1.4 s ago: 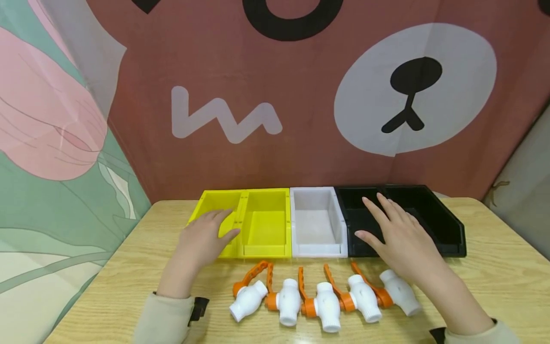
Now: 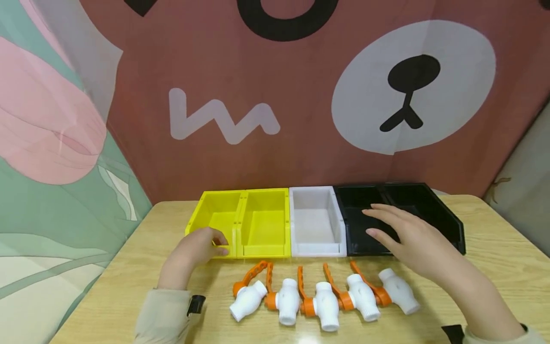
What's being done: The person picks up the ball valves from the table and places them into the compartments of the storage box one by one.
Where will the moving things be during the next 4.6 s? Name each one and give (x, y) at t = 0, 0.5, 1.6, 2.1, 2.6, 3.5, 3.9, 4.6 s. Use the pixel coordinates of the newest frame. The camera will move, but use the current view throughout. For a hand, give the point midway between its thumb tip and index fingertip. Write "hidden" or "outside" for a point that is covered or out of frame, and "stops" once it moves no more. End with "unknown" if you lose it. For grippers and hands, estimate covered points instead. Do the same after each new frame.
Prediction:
white ball valve with orange handle: (396, 291) (396, 291) (393, 292) (398, 293) (417, 278) (424, 234) (436, 217) (425, 206)
right hand: (366, 223) (371, 244) (381, 302) (388, 302) (405, 284) (418, 236) (428, 220) (420, 210)

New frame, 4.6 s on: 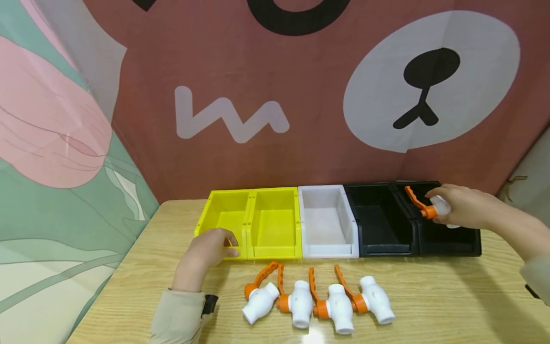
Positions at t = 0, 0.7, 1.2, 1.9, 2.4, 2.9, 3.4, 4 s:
white ball valve with orange handle: (440, 207) (431, 220) stops
right hand: (433, 210) (425, 218) unknown

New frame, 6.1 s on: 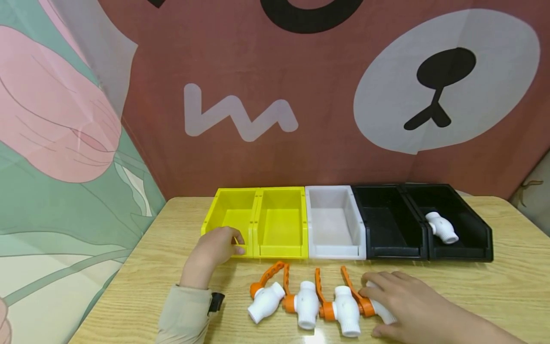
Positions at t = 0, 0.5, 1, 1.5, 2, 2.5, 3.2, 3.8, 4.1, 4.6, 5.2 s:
white ball valve with orange handle: (379, 304) (378, 304) (379, 304) (382, 301) (389, 290) (398, 271) (399, 239) (395, 228) (391, 226) (386, 228) (382, 230)
right hand: (366, 316) (368, 313) (369, 313) (372, 310) (380, 296) (390, 274) (393, 243) (388, 233) (385, 231) (381, 233) (376, 231)

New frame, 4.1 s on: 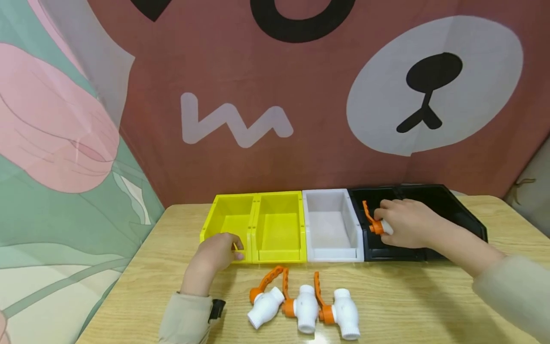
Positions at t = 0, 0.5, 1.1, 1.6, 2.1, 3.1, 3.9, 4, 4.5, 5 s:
white ball valve with orange handle: (387, 226) (382, 230) stops
right hand: (382, 232) (378, 235) (374, 233) (374, 234) (375, 234) (376, 231) (381, 242) (381, 244) (373, 259) (363, 273)

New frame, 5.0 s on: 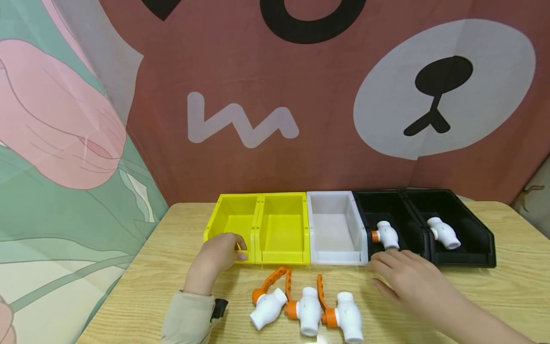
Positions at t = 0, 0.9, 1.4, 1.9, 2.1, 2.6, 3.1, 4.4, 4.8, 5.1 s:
white ball valve with orange handle: (345, 316) (345, 316) (345, 316) (345, 317) (346, 317) (345, 318) (345, 318) (347, 276) (344, 259) (343, 248)
right hand: (368, 277) (351, 310) (341, 321) (334, 330) (332, 331) (332, 330) (332, 328) (339, 284) (337, 267) (337, 256)

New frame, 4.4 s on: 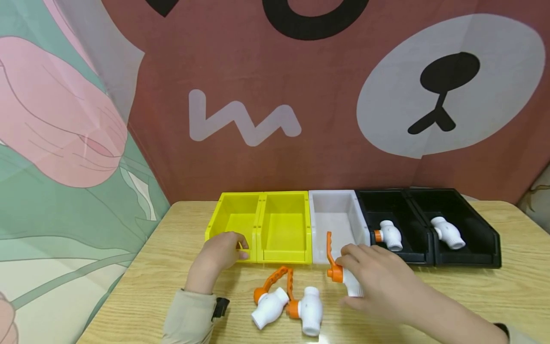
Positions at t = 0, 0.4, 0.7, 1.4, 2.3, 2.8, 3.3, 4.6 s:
white ball valve with orange handle: (350, 276) (346, 259) (346, 248) (339, 226) (333, 231) stops
right hand: (341, 284) (340, 267) (339, 256) (333, 234) (327, 239) (329, 243) (328, 242) (340, 246)

